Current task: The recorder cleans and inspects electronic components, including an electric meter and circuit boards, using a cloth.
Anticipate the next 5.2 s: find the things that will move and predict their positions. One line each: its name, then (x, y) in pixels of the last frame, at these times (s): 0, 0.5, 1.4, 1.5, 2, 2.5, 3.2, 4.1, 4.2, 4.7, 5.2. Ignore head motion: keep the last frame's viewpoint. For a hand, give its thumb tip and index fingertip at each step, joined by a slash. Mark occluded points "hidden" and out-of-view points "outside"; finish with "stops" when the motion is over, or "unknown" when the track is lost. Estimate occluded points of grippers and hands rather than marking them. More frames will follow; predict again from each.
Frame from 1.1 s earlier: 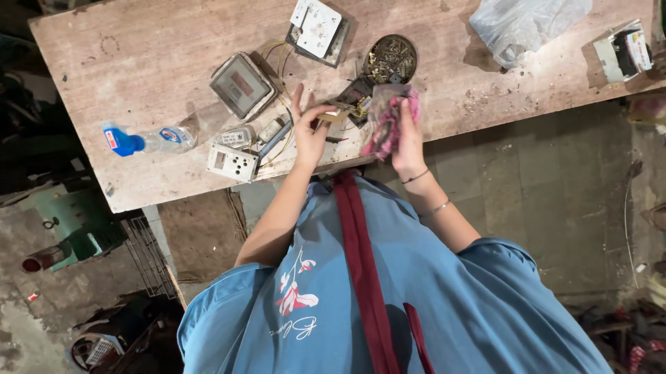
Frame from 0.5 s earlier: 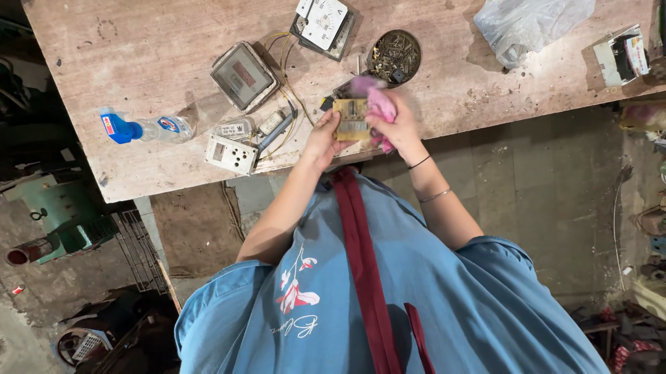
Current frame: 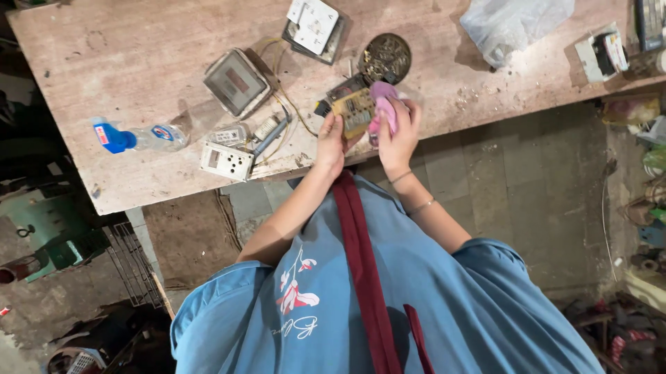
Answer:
yellow circuit board: (353, 112) (348, 113) (347, 102) (341, 104) (338, 116) (338, 116) (338, 116) (338, 116) (338, 116) hidden hidden
pink cloth: (383, 110) (395, 118) (347, 140) (358, 123) (350, 67) (349, 67) (349, 67) (349, 67) (349, 67) (349, 67) hidden
square electric meter case with clear window: (237, 83) (237, 83) (237, 83) (237, 83) (237, 83) (241, 84) (287, 121) (559, 206) (588, 210) outside outside
left hand: (339, 116)/(346, 108) (333, 109)/(340, 105) (339, 115)/(336, 103) (330, 114)/(330, 108) (272, 120)/(252, 113) (250, 119)/(236, 107) (259, 135)/(252, 112) (527, 208)/(525, 192) (559, 211)/(557, 194) outside outside
right hand: (380, 118)/(386, 102) (417, 109)/(408, 108) (348, 133)/(353, 122) (360, 115)/(365, 105) (332, 90)/(340, 74) (253, 86)/(270, 71) (309, 112)/(310, 91) (576, 218)/(579, 204) (605, 222)/(604, 210) outside outside

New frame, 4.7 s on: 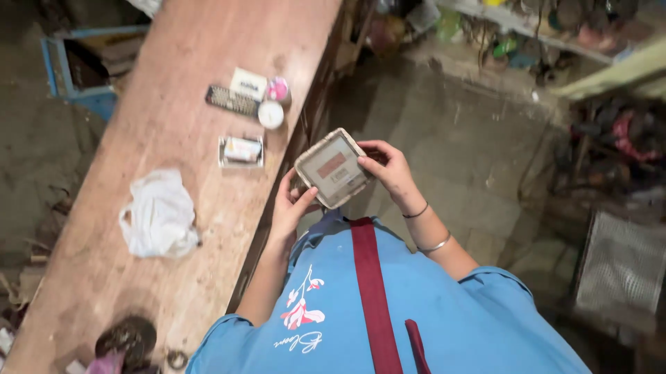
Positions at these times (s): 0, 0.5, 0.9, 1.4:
square electric meter case with clear window: (333, 168) (329, 36) outside outside
left hand: (314, 189)/(298, 165) (324, 63)/(296, 52) (308, 4)/(276, 6) outside
right hand: (360, 158)/(357, 143) (351, 26)/(345, 19) outside outside

